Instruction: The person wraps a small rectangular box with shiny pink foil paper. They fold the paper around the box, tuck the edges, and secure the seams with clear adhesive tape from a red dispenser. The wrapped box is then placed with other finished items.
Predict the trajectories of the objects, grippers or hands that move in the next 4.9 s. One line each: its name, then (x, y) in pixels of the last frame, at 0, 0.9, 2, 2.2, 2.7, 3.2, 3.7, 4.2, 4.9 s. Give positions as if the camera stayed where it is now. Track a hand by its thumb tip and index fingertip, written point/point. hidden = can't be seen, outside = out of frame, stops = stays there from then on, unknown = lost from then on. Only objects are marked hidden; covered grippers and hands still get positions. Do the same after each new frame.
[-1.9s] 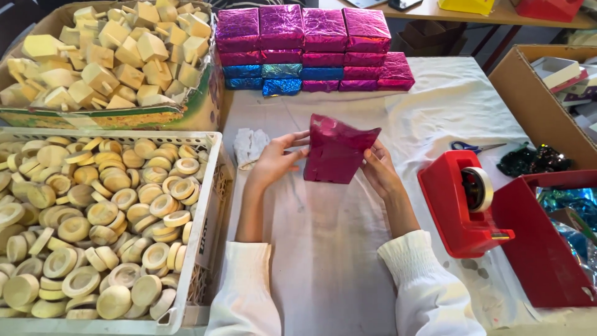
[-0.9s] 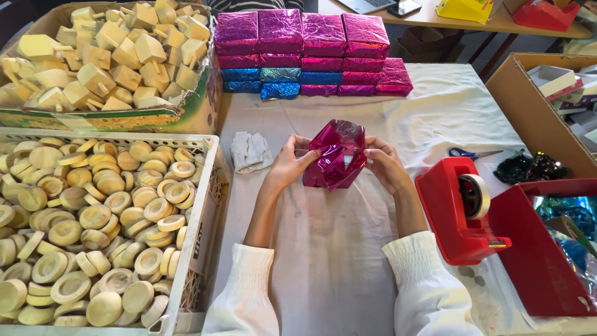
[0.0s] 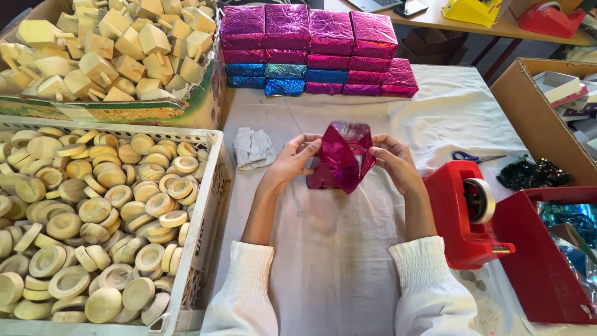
left hand: (318, 139)/(323, 140) (329, 148)/(324, 143) (340, 166)/(327, 141) (341, 159)/(327, 141) (336, 166)/(335, 142) (344, 148)/(348, 128) (323, 141)/(306, 114) (320, 146)/(314, 130) (325, 147)/(313, 128)
right hand: (373, 148)/(369, 142) (366, 151)/(372, 143) (358, 163)/(357, 140) (362, 158)/(359, 141) (354, 163)/(356, 140) (356, 160)/(358, 142) (356, 160)/(358, 141) (365, 164)/(360, 144) (358, 164)/(357, 145)

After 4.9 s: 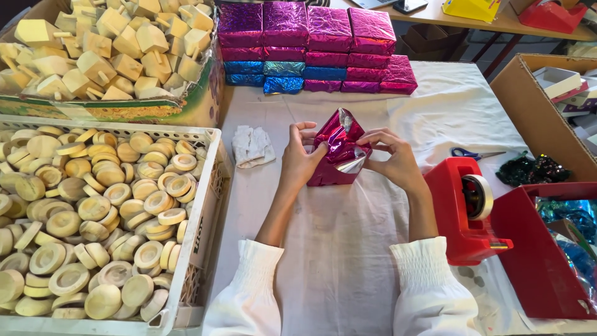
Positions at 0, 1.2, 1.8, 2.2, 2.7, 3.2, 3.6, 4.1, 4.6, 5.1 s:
left hand: (326, 144)/(314, 125) (339, 147)/(327, 148) (335, 150)/(323, 125) (335, 151)/(331, 142) (336, 149)/(339, 139) (331, 151)/(338, 146) (332, 148)/(339, 142) (338, 154)/(340, 144) (331, 150)/(335, 143) (336, 141)/(299, 111)
right hand: (360, 162)/(358, 142) (362, 143)/(368, 128) (358, 147)/(373, 118) (358, 149)/(355, 135) (360, 148)/(355, 142) (361, 149)/(355, 137) (359, 153)/(351, 142) (359, 145)/(351, 137) (354, 147)/(348, 141) (359, 151)/(352, 148)

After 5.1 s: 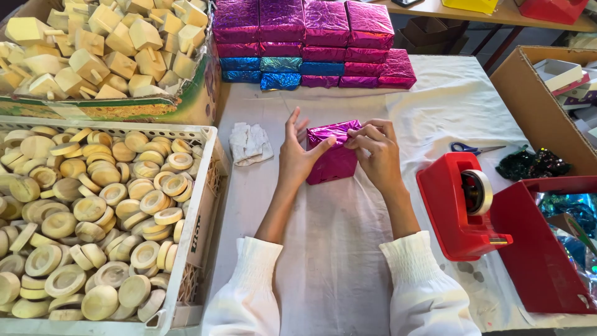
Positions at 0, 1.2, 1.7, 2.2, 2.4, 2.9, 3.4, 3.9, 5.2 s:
strip of clear tape: hidden hidden hidden hidden hidden (490, 210) (497, 219) (496, 237) (492, 257)
left hand: (333, 137)/(295, 107) (331, 145)/(302, 121) (332, 147)/(303, 123) stops
right hand: (356, 147)/(348, 143) (358, 131)/(382, 103) (517, 216)/(521, 210) (497, 226)/(502, 226) (495, 229)/(502, 227) (498, 221)/(497, 217) (509, 231)/(527, 226) (503, 248)/(523, 251) (501, 263)/(523, 265)

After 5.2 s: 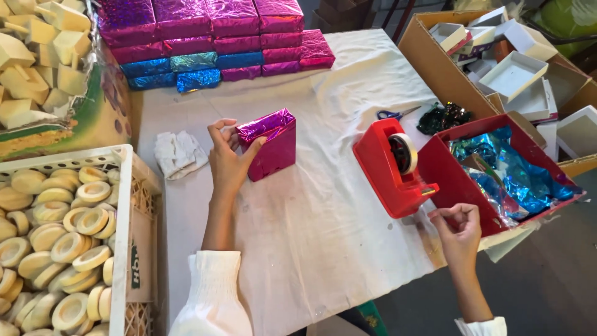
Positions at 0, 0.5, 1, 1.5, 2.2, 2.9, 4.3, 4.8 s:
box wrapped in pink foil: (270, 145) (269, 144) (267, 144) (269, 143) (270, 143) (269, 143) (271, 131) (286, 113)
strip of clear tape: (426, 211) (299, 136) (284, 134) (285, 136) (288, 142) (282, 138) hidden hidden
left hand: (264, 137)/(233, 122) (264, 137)/(232, 121) (265, 138)/(232, 121) (266, 137)/(233, 120) (266, 135)/(232, 119) (266, 136)/(233, 120) (292, 155)/(298, 134) (269, 142)/(262, 122)
right hand: (433, 214)/(450, 211) (294, 141)/(306, 138) (278, 136)/(290, 133) (278, 135)/(292, 137) (290, 140)/(300, 143) (275, 136)/(289, 139) (323, 127)/(295, 144) (307, 146)/(300, 140)

